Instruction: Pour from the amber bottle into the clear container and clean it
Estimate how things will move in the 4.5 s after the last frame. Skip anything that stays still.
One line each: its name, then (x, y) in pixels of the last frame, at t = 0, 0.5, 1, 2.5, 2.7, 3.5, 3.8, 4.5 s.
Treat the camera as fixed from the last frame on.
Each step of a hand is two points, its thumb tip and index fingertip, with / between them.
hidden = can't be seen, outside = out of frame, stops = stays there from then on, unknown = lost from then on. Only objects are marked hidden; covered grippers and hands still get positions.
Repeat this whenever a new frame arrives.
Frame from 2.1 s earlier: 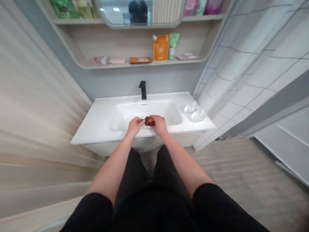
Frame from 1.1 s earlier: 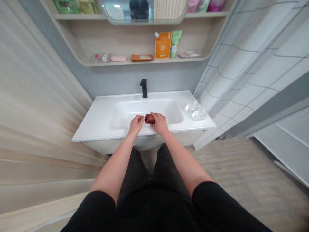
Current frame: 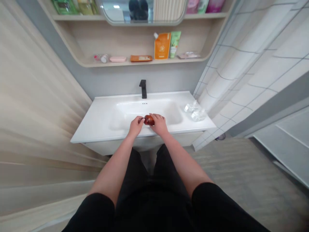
black bottle cap: (143, 120) (143, 120) (144, 120) (144, 120) (144, 120) (144, 119) (146, 120) (153, 110)
left hand: (144, 120)/(143, 119) (145, 118)/(143, 120) (145, 118)/(143, 121) (144, 119)/(143, 121) (144, 119)/(143, 121) (145, 120)/(143, 118) (151, 125)/(146, 117) (155, 123)/(151, 112)

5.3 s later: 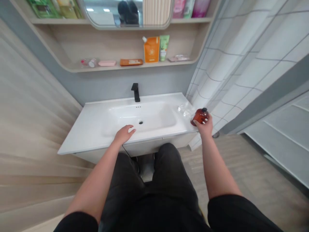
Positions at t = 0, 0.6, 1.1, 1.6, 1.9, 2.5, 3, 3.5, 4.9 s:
clear container: (189, 115) (189, 115) (186, 111) (152, 127) (135, 126) (138, 125) (136, 128) (137, 127) (138, 127)
translucent white container lid: hidden hidden hidden (157, 118) (137, 120) (139, 120) (136, 123) stops
left hand: (135, 129)/(134, 128) (135, 130)/(134, 129) (135, 130)/(134, 130) (144, 134)/(142, 119) (141, 130)/(139, 120) (139, 124)/(139, 121) (140, 125)/(137, 122) (141, 127)/(137, 121) (138, 120)/(137, 119)
right hand: (193, 119)/(205, 111) (190, 105)/(194, 101) (186, 107)/(190, 103) (162, 118)/(159, 116) (139, 125)/(135, 117) (137, 130)/(139, 120) stops

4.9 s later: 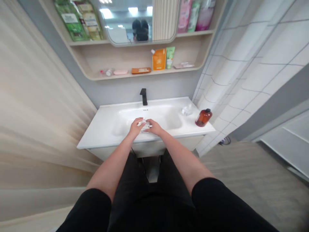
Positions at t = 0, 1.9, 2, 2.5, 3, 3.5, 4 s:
clear container: (145, 127) (146, 126) (146, 126) (146, 126) (146, 126) (144, 127) (112, 127)
translucent white container lid: (142, 122) (97, 129) (97, 128) (96, 129) stops
left hand: (145, 122)/(144, 120) (97, 129)/(93, 133) (98, 130)/(95, 134) (96, 132)/(95, 133) (97, 126)/(95, 122) (148, 132)/(146, 122) (117, 128)/(108, 125)
right hand: (143, 131)/(145, 122) (143, 131)/(146, 123) (143, 131)/(146, 123) (144, 131)/(146, 122) (144, 132)/(146, 123) (143, 133)/(143, 122) (146, 123)/(146, 120)

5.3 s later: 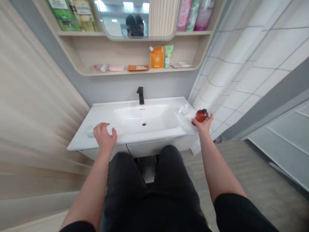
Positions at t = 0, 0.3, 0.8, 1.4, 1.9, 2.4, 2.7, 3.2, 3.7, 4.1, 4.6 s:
amber bottle: hidden (192, 115) (145, 125) (143, 125) (143, 125) (143, 125) (143, 125) (148, 120) stops
black bottle cap: hidden (197, 109) (138, 124) (136, 124) (136, 124) (136, 124) (136, 123) (124, 129) (76, 141) (80, 140) (80, 140)
left hand: (114, 130)/(110, 125) (133, 128)/(133, 126) (140, 125)/(140, 122) (138, 123)/(138, 124) (138, 122)/(137, 125) (138, 122)/(137, 125) (138, 124)/(137, 123) (125, 129)/(122, 129) (79, 141)/(73, 141) (82, 141)/(77, 139) (101, 131)/(87, 129)

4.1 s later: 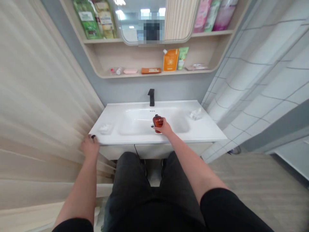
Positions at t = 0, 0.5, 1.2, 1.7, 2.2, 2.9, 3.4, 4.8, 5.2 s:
clear container: (106, 130) (105, 128) (142, 120) (143, 121) (144, 121) (145, 122) stops
left hand: (95, 137)/(91, 135) (112, 129)/(100, 126) (146, 123)/(140, 117) (146, 124)/(142, 117) (145, 125)/(144, 116) (143, 126)/(146, 117) stops

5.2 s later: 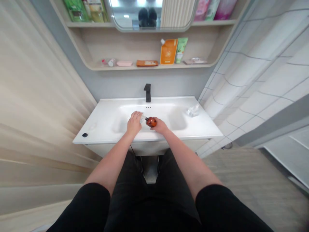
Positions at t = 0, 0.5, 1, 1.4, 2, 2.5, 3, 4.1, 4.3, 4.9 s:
clear container: (142, 119) (142, 119) (143, 117) (143, 116) (144, 115) (144, 114) (145, 113) (148, 111) (148, 111) (151, 109)
left hand: (138, 123)/(143, 113) (138, 123)/(143, 114) (137, 121)/(144, 112) (138, 119)/(144, 111) (138, 117)/(145, 109) (139, 116)/(146, 109) (139, 115)/(147, 108) (142, 112)/(151, 107) (142, 112)/(152, 107) (144, 110)/(154, 106)
right hand: (151, 129)/(151, 119) (151, 129)/(151, 119) (150, 128)/(151, 118) (150, 128)/(152, 117) (150, 127)/(152, 116) (149, 126)/(152, 115) (149, 126)/(152, 115) (150, 125)/(153, 114) stops

